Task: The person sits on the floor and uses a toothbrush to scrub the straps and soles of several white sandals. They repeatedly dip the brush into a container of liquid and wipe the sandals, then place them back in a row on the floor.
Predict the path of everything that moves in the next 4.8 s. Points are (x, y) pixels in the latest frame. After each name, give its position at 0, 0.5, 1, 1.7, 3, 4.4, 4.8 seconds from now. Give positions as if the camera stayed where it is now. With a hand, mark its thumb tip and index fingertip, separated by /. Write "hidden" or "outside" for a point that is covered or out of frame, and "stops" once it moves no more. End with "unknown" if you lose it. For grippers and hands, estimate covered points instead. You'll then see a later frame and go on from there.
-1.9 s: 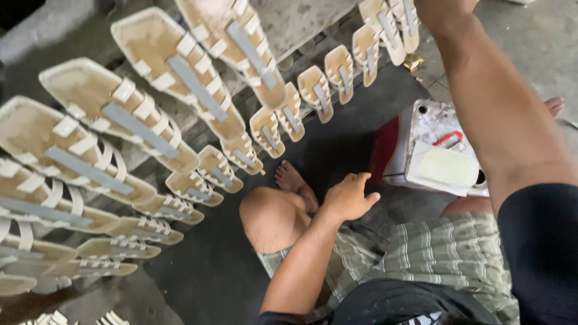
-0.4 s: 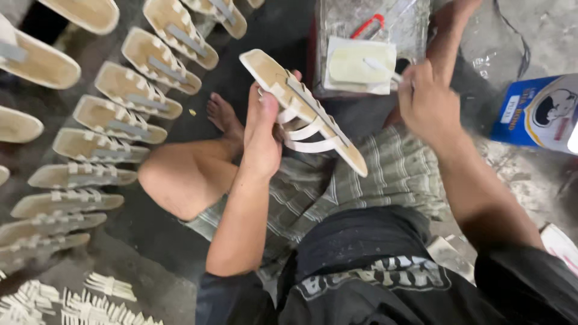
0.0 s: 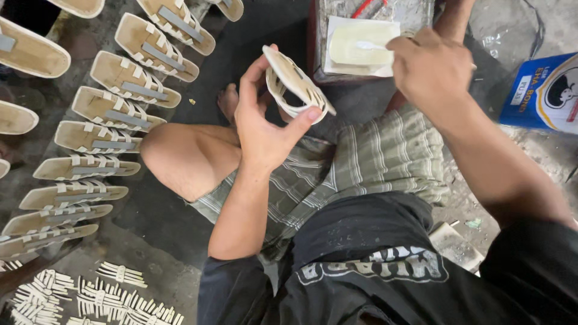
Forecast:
white strappy sandal with tan underside: (294, 85) (330, 105) (321, 101) (322, 101) (335, 134) (317, 165) (318, 164)
white and blue toothbrush: (388, 48) (387, 132) (374, 126) (374, 133) (377, 138) (369, 129) (371, 135)
left hand: (317, 113)/(270, 58) (342, 152)/(321, 117) (343, 154)/(325, 131) (342, 157)/(328, 138) (344, 174)/(324, 124) (301, 141)/(319, 98) (300, 132)/(318, 92)
right hand: (402, 58)/(396, 53) (389, 133)/(387, 120) (378, 124)/(380, 118) (377, 136)/(380, 128) (377, 139)/(383, 132) (374, 129)/(377, 125) (379, 130)/(379, 127)

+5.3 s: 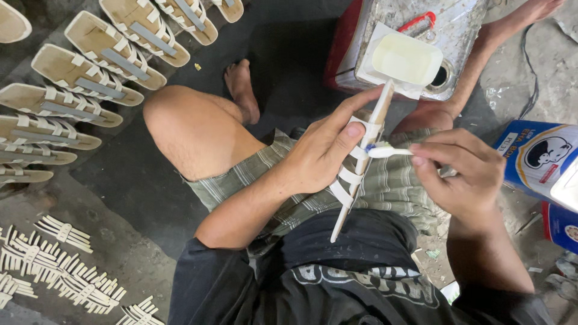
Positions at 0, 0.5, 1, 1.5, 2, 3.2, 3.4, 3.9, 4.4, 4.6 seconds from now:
white strappy sandal with tan underside: (360, 161) (363, 166) (348, 153) (348, 129) (367, 151) (373, 152) (372, 154) (372, 151) (368, 151) (348, 124)
white and blue toothbrush: (410, 152) (416, 140) (395, 158) (428, 73) (440, 129) (415, 137) (417, 141) (412, 140) (410, 130) (401, 191)
left hand: (359, 126)/(374, 89) (353, 130)/(375, 96) (317, 97)/(356, 82) (329, 85)/(347, 62) (355, 120)/(360, 79) (366, 125)/(368, 82) (366, 125)/(368, 84) (361, 127)/(360, 84) (344, 123)/(349, 79) (318, 93)/(330, 56)
right hand: (416, 149)/(421, 146) (419, 143)/(423, 136) (402, 160)/(405, 154) (432, 76)/(428, 73) (438, 129)/(441, 125) (422, 137)/(425, 131) (422, 138)/(426, 132) (416, 144)/(422, 138) (409, 137)/(416, 134) (410, 181)/(415, 175)

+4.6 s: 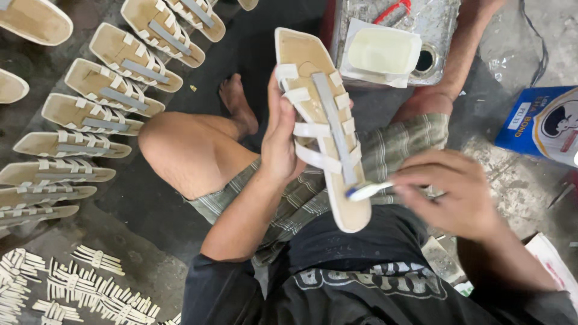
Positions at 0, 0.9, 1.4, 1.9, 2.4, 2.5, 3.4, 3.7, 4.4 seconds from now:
white strappy sandal with tan underside: (322, 126) (353, 137) (349, 135) (351, 135) (349, 134) (347, 131) (338, 129) (323, 102) (334, 106)
white and blue toothbrush: (390, 184) (429, 121) (396, 143) (405, 149) (404, 152) (404, 159) (398, 152) (425, 104) (433, 113)
left hand: (283, 103)/(296, 61) (349, 145)/(328, 70) (345, 142)/(319, 75) (351, 148)/(322, 79) (361, 177)/(319, 77) (361, 177)/(315, 77) (347, 175)/(297, 77) (303, 109)/(291, 65) (344, 143)/(293, 60)
right hand: (398, 172)/(401, 166) (428, 120)/(428, 112) (395, 144)/(401, 139) (408, 148)/(412, 138) (404, 152)/(410, 147) (405, 157)/(410, 151) (401, 156)/(405, 147) (426, 109)/(425, 103) (431, 116)/(431, 108)

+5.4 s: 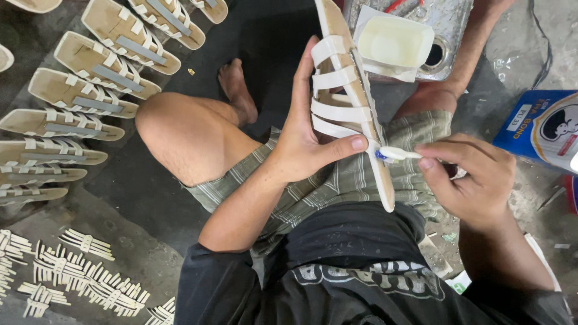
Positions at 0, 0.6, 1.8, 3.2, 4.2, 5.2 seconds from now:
white strappy sandal with tan underside: (350, 101) (351, 103) (390, 98) (360, 75) (353, 76) (359, 83)
white and blue toothbrush: (418, 156) (415, 156) (498, 187) (460, 84) (398, 148) (396, 152)
left hand: (364, 143)/(310, 51) (362, 139)/(311, 47) outside/(492, 310) (356, 104)/(341, 55) (352, 114)/(347, 128) (358, 114)/(359, 93)
right hand: (420, 152)/(425, 144) (416, 159)/(423, 152) (448, 145)/(466, 144) (445, 92)/(468, 75) (402, 152)/(404, 139) (394, 156)/(404, 148)

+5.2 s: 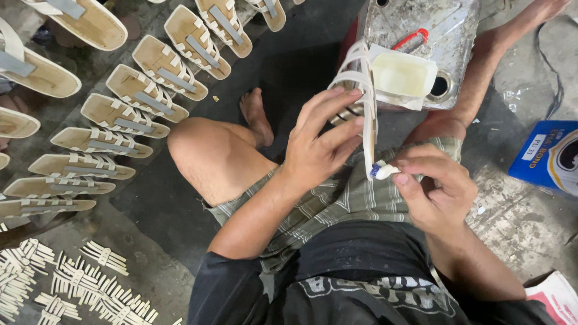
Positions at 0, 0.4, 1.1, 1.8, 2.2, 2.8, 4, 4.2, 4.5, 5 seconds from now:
white strappy sandal with tan underside: (363, 108) (386, 147) (377, 154) (373, 159) (372, 157) (371, 157) (369, 134) stops
white and blue toothbrush: (399, 170) (421, 123) (422, 139) (417, 148) (410, 163) (413, 164) (420, 148) (405, 145) (409, 157) (408, 162)
left hand: (364, 136)/(363, 116) (380, 180)/(386, 129) (373, 176)/(380, 120) (368, 164)/(376, 125) (364, 158)/(371, 118) (365, 156)/(372, 117) (358, 151)/(359, 145) (362, 155)/(364, 147) stops
right hand: (398, 173)/(406, 166) (424, 134)/(431, 124) (422, 139)/(430, 135) (419, 147)/(428, 141) (414, 159)/(420, 154) (414, 164)/(420, 158) (422, 150)/(424, 140) (409, 150)/(412, 143) (411, 155)/(416, 149) (410, 162)/(415, 155)

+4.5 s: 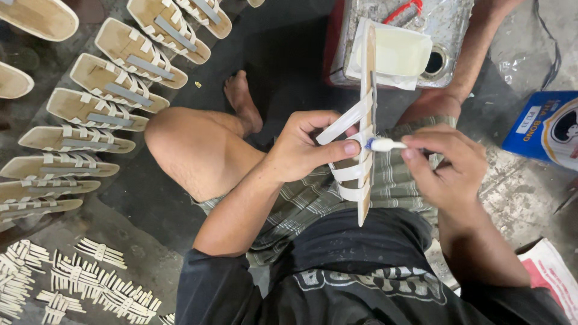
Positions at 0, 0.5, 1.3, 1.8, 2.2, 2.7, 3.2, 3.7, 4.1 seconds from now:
white strappy sandal with tan underside: (361, 126) (362, 127) (360, 125) (360, 123) (360, 124) (354, 120) (351, 116) (337, 165) (317, 177)
white and blue toothbrush: (404, 146) (402, 152) (403, 154) (405, 158) (404, 166) (392, 176) (401, 163) (414, 179) (361, 209)
left hand: (354, 147)/(356, 138) (353, 147)/(355, 139) (351, 141)/(355, 134) (352, 138)/(355, 134) (351, 138)/(354, 133) (346, 132)/(349, 129) (340, 132)/(342, 126) (331, 100)/(360, 127) (312, 98)/(355, 122)
right hand: (406, 145)/(411, 138) (405, 152)/(411, 145) (403, 158)/(409, 152) (408, 158)/(413, 152) (404, 164)/(410, 158) (397, 175)/(402, 168) (397, 165)/(401, 157) (381, 192)/(415, 152) (354, 193)/(359, 168)

